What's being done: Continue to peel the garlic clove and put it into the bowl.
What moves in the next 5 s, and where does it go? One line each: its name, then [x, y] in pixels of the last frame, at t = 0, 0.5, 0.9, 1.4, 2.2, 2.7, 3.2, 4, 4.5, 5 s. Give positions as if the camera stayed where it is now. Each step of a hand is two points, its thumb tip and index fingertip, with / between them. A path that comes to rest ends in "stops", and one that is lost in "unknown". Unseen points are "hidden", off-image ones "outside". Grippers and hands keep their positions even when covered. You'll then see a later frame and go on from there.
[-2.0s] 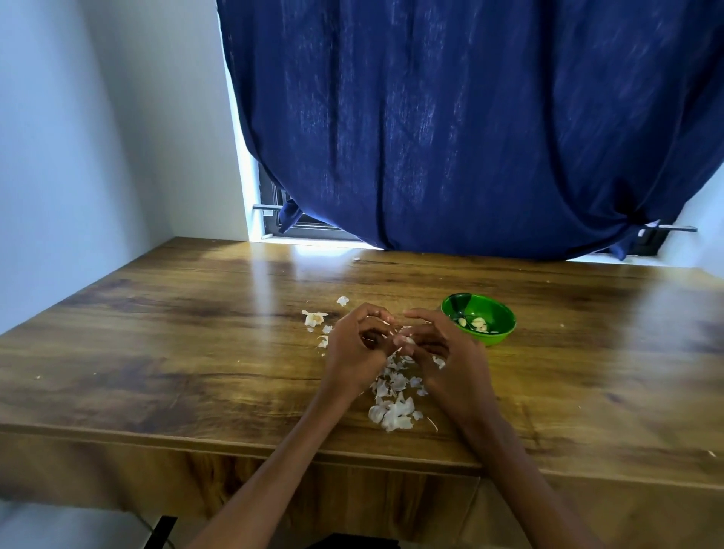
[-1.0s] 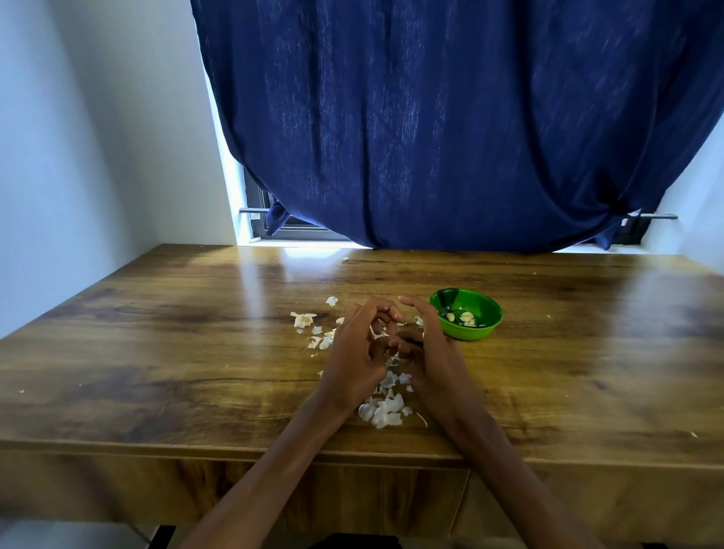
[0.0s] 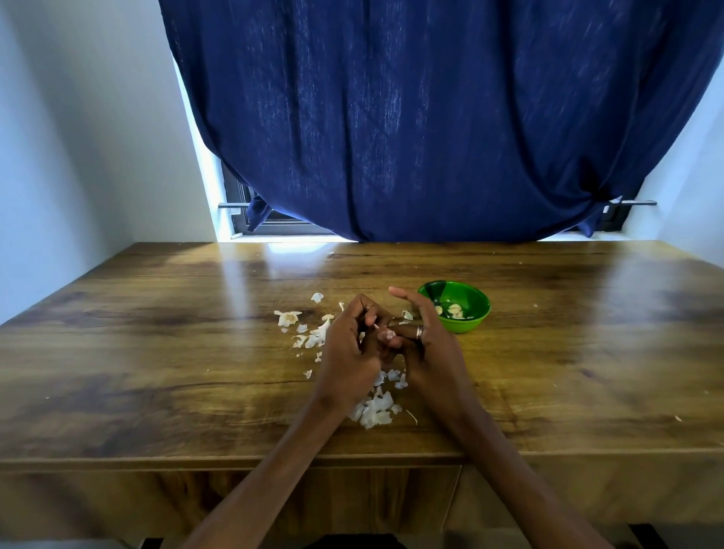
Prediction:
pale garlic clove: [385, 334] [367, 325] [367, 332] [378, 331] [378, 340] [383, 336] [379, 332] [403, 319] [399, 323] [398, 329]
left hand: [377, 330]/[378, 329] [366, 326]/[361, 320] [363, 327]/[369, 328] [382, 328]/[379, 313] [377, 345]/[378, 336] [380, 349]/[384, 332] [371, 342]/[369, 333] [362, 325]/[369, 312] [374, 324]/[383, 307] [384, 333]/[391, 319]
right hand: [397, 342]/[397, 291] [391, 341]/[402, 291] [370, 347]/[377, 304] [386, 336]/[397, 301] [392, 357]/[396, 280] [399, 341]/[401, 297] [379, 335]/[406, 279] [401, 326]/[420, 289] [397, 331]/[412, 298] [399, 333]/[409, 297]

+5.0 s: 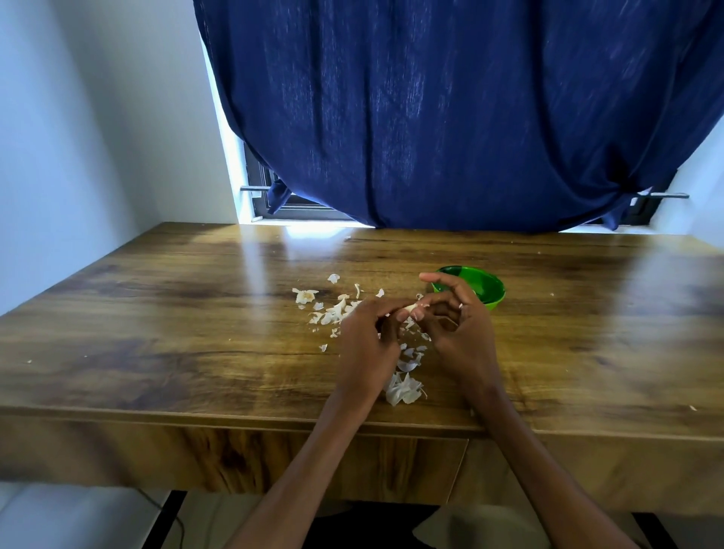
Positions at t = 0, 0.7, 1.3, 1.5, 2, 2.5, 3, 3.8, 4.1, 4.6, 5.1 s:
pale garlic clove: [412, 308] [411, 319] [411, 324] [410, 323] [412, 310] [410, 315] [411, 320] [415, 310] [409, 308] stops
left hand: [399, 311]/[405, 297] [386, 318]/[403, 322] [387, 324]/[404, 327] [389, 323]/[404, 326] [386, 318]/[404, 317] [392, 319]/[411, 330] [395, 325]/[409, 329] [398, 317]/[409, 305] [407, 313]/[403, 293] [396, 307]/[392, 292] [396, 308]/[395, 298]
right hand: [413, 312]/[424, 276] [406, 322]/[421, 274] [408, 329]/[410, 291] [410, 327]/[409, 290] [407, 315]/[418, 267] [399, 318]/[419, 265] [403, 318]/[406, 278] [411, 308]/[414, 270] [413, 306]/[419, 269] [405, 312]/[428, 270] [409, 313]/[424, 272]

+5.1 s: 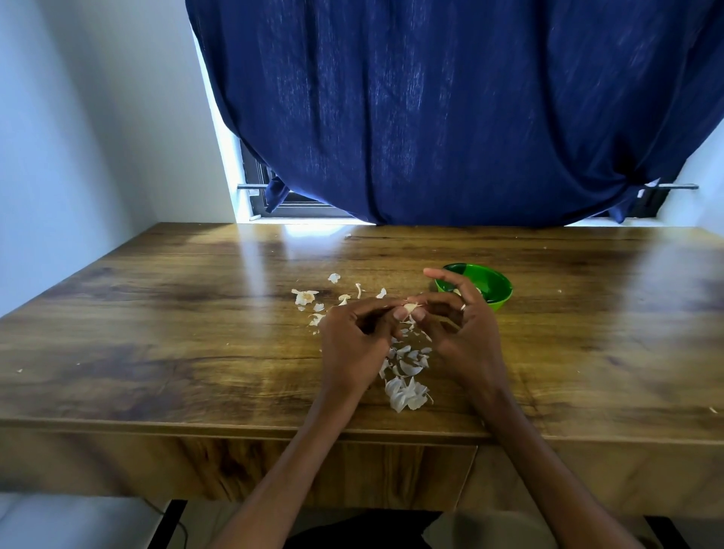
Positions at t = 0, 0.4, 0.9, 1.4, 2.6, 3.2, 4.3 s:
pale garlic clove: [411, 308] [414, 314] [409, 316] [407, 319] stops
left hand: [399, 309]/[398, 299] [409, 323]/[408, 307] [414, 317]/[406, 311] [403, 313]/[409, 311] [411, 314]/[413, 299] [413, 329]/[405, 316] [394, 328]/[405, 310]
right hand: [413, 314]/[428, 270] [417, 309]/[426, 280] [407, 321]/[416, 277] [401, 321]/[415, 277] [407, 325]/[423, 289] [403, 335]/[415, 305] [411, 329]/[427, 283]

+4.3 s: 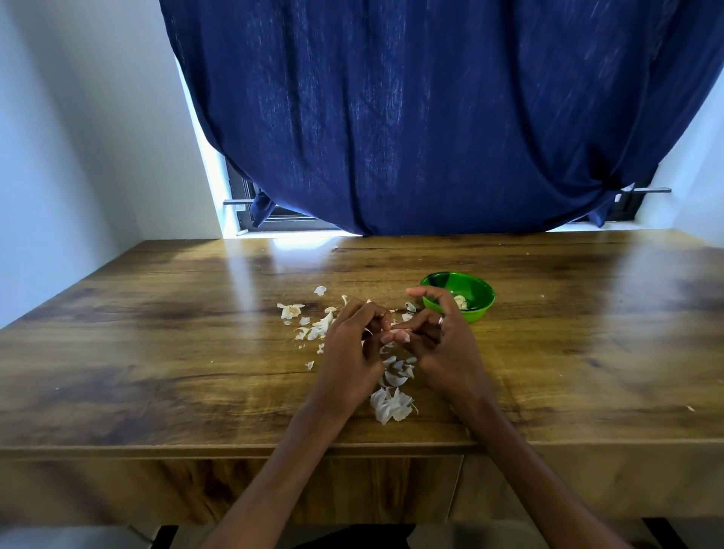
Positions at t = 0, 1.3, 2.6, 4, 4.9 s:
left hand: [379, 340]/[388, 321] [390, 349]/[390, 325] [386, 327]/[388, 301] [377, 322]/[377, 306] [380, 320]/[379, 306]
right hand: [395, 341]/[408, 294] [397, 343]/[405, 304] [399, 326]/[419, 282] [393, 328]/[410, 282] [397, 321]/[414, 285]

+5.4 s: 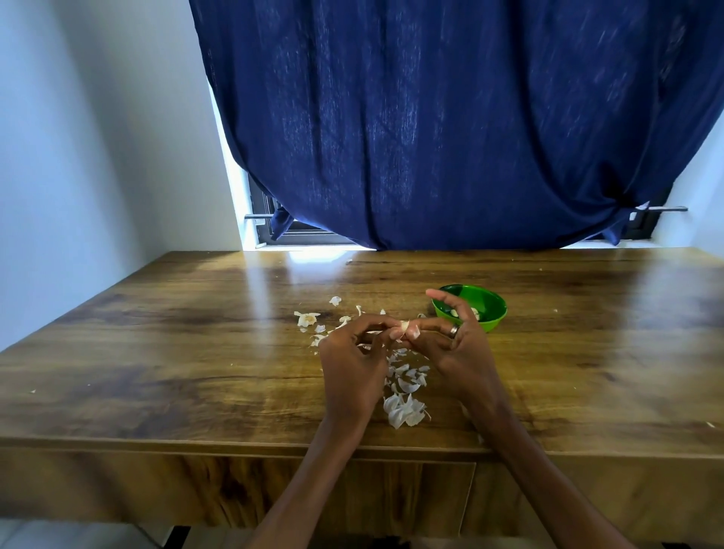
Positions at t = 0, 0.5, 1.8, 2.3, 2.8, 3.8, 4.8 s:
pale garlic clove: [405, 327] [408, 334] [410, 332] [409, 332] [407, 331] [413, 320] [415, 312]
left hand: [397, 325]/[395, 319] [395, 342]/[400, 330] [397, 334]/[401, 328] [396, 335]/[399, 327] [391, 343]/[401, 327] [400, 327]/[386, 300] [375, 318]/[365, 297]
right hand: [405, 333]/[428, 292] [409, 339]/[423, 294] [411, 339]/[425, 296] [405, 341]/[421, 302] [404, 341]/[419, 301] [420, 317]/[448, 291] [422, 320]/[440, 286]

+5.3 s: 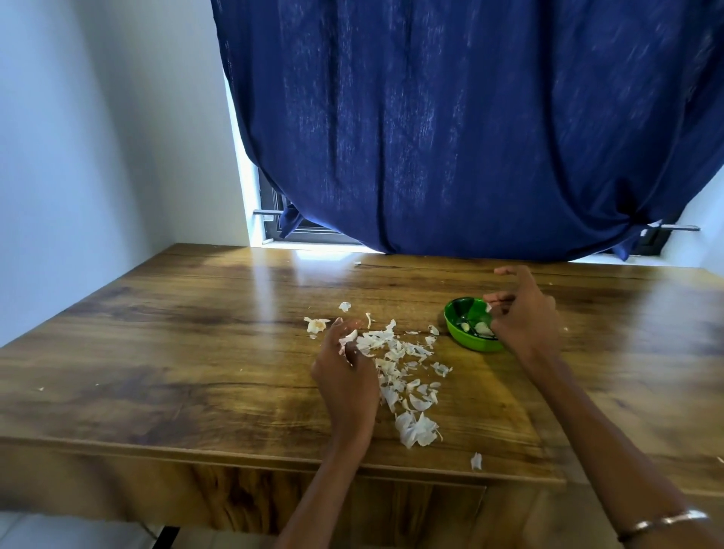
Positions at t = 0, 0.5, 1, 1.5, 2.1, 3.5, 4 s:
small unpeeled garlic clove: hidden hidden [327, 346] [409, 341] [413, 350] [397, 347] [399, 351]
left hand: [346, 355]/[354, 321] [313, 347]/[321, 324] [319, 357]/[331, 335] [398, 348]/[411, 321] [404, 337]/[408, 332] [410, 349]/[409, 353] [402, 353]/[413, 357]
right hand: [493, 312]/[500, 269] [394, 337]/[380, 324] [404, 335]/[389, 321] [412, 337]/[412, 312] [411, 351]/[416, 314] [406, 356]/[406, 299] [411, 375]/[399, 307]

